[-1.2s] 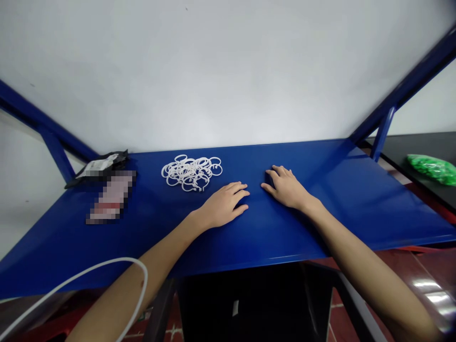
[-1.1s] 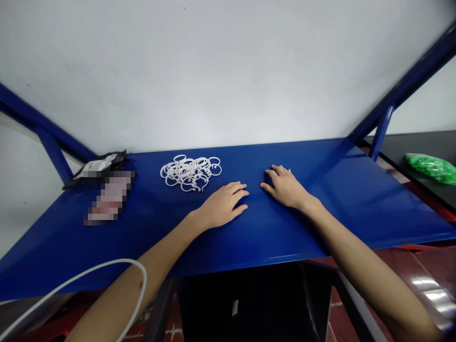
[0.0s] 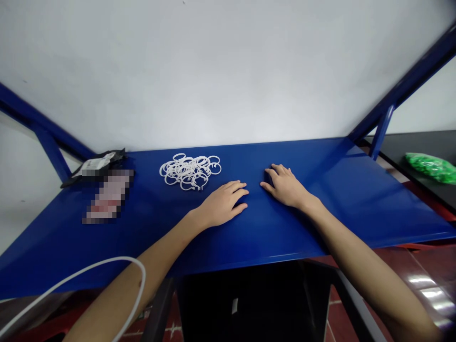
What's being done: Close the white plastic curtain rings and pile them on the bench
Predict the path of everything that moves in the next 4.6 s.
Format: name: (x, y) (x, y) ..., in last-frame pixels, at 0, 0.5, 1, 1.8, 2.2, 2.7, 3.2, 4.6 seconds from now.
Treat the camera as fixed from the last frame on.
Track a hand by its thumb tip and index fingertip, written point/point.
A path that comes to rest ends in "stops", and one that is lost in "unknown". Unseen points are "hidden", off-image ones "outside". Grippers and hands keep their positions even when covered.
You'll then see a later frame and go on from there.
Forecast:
white plastic curtain ring: (215, 168) (215, 168) (227, 175) (251, 189) (252, 190) (254, 195) (260, 182) (289, 172)
left hand: (246, 205)/(249, 194) (246, 205)/(249, 194) (219, 176)/(223, 172) (242, 192)/(248, 194) (242, 189)/(242, 186) (243, 194)/(241, 195) (221, 176)/(222, 169) (249, 189)/(244, 184)
right hand: (262, 183)/(265, 170) (261, 183)/(266, 170) (262, 184)/(266, 171) (245, 199)/(241, 179) (246, 201)/(245, 186) (249, 203)/(247, 194) (254, 190)/(254, 178) (244, 193)/(240, 185)

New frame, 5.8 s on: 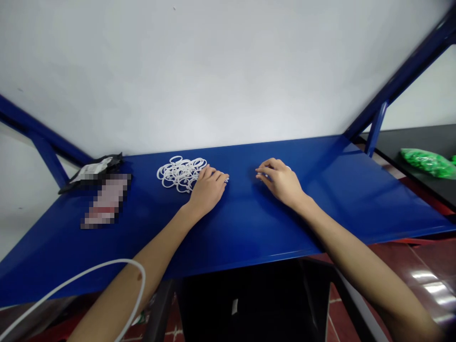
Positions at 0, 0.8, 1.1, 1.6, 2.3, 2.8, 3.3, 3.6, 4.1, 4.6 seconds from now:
white plastic curtain ring: (222, 178) (241, 187) (243, 186) (239, 188) (243, 196) (279, 170) stops
white plastic curtain ring: hidden (202, 175) (202, 175) (202, 175) (202, 175) (219, 178) (236, 180) (245, 182) (244, 186) (241, 187)
left hand: (225, 182)/(231, 178) (237, 186)/(237, 190) (239, 189)/(240, 191) (237, 184)/(237, 183) (240, 194)/(243, 196) (210, 177)/(207, 177) (231, 182)/(235, 186) (239, 189)/(240, 177) (237, 185)/(237, 185) (238, 185)/(240, 180)
right hand: (259, 174)/(255, 172) (243, 192)/(240, 184) (245, 191)/(242, 185) (242, 188)/(242, 185) (245, 193)/(245, 199) (276, 166)/(280, 169) (243, 191)/(237, 181) (247, 183)/(243, 184) (243, 188)/(242, 189) (245, 183)/(243, 182)

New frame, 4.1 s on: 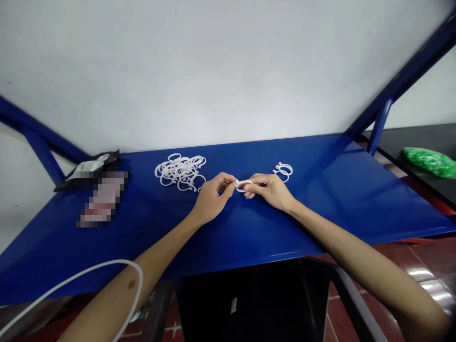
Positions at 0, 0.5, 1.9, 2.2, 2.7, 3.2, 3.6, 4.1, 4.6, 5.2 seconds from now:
white plastic curtain ring: (244, 185) (242, 186) (282, 168) (280, 167) (277, 165) stops
white plastic curtain ring: (199, 181) (199, 181) hidden (230, 180) (242, 189) (242, 190) (244, 196) (260, 176) (275, 169) hidden
left hand: (237, 184)/(237, 184) (238, 184)/(240, 179) (213, 182)/(209, 186) (227, 185)/(227, 188) (239, 191)/(240, 191) (238, 186)/(238, 185) (238, 190)/(238, 193) (236, 185)/(237, 181) (185, 165)/(189, 162) (189, 170)/(191, 168)
right hand: (243, 187)/(242, 188) (245, 182)/(243, 181) (278, 166)/(282, 168) (272, 162)/(272, 164) (244, 183)/(245, 185) (244, 186)/(243, 189) (245, 192)/(244, 197) (254, 177)/(255, 180) (273, 170)/(274, 169) (258, 177)/(260, 175)

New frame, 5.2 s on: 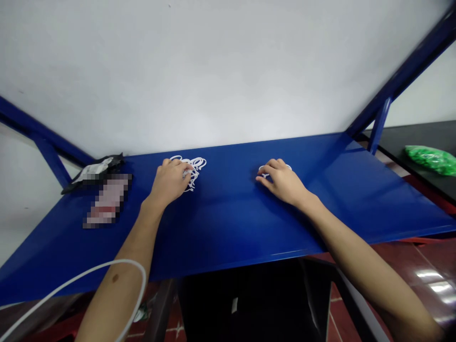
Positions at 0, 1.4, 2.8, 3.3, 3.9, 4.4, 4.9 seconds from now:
white plastic curtain ring: hidden (242, 190) (239, 179) (236, 183) (238, 190) (240, 196) (280, 162)
left hand: (190, 172)/(192, 170) (234, 184)/(235, 183) (213, 171)/(215, 171) (232, 179)/(232, 178) (236, 186)/(236, 185) (237, 191)/(237, 194) (247, 241)/(249, 223)
right hand: (258, 178)/(259, 175) (239, 187)/(241, 187) (245, 184)/(246, 182) (241, 192)/(238, 177) (243, 187)/(243, 191) (245, 195)/(240, 196) (281, 157)/(275, 158)

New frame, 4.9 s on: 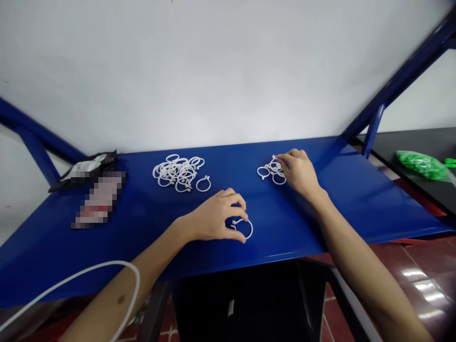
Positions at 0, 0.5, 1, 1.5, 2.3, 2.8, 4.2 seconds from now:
white plastic curtain ring: (243, 228) (238, 208) (237, 197) (237, 187) (245, 183) (264, 168) (264, 168)
white plastic curtain ring: (203, 184) (203, 184) (203, 184) (203, 184) hidden hidden (237, 193)
left hand: (245, 242)/(246, 224) (243, 212)/(240, 216) (237, 192)/(235, 199) (232, 184)/(233, 185) (230, 186)/(228, 181) (208, 181)/(212, 178) (233, 187)/(235, 189)
right hand: (279, 159)/(273, 159) (269, 164)/(264, 161) (239, 200)/(239, 194) (241, 188)/(240, 181) (248, 178)/(245, 179) (266, 160)/(266, 160) (239, 192)/(242, 197)

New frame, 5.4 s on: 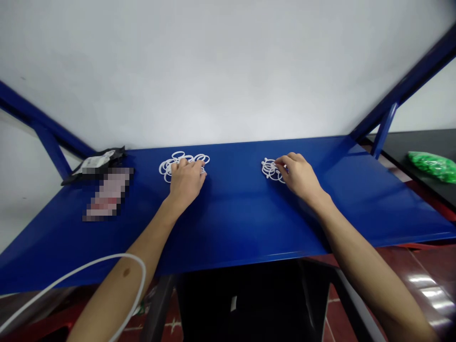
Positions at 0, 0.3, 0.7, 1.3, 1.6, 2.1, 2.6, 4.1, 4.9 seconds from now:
white plastic curtain ring: hidden (214, 169) (240, 187) (243, 192) (242, 190) (241, 191) (241, 192) (284, 165) (284, 165)
left hand: (204, 172)/(206, 166) (216, 169)/(218, 165) (238, 182)/(239, 180) (238, 188)/(239, 194) (236, 185)/(238, 189) (236, 186)/(239, 191) (236, 188)/(240, 194) (234, 182)/(235, 181) (234, 180)/(236, 179)
right hand: (277, 164)/(274, 165) (250, 183)/(245, 178) (243, 186)/(241, 184) (245, 190)/(243, 193) (244, 191)/(245, 194) (242, 193)/(245, 197) (244, 195)/(244, 198) (242, 191)/(236, 176) (244, 193)/(238, 191)

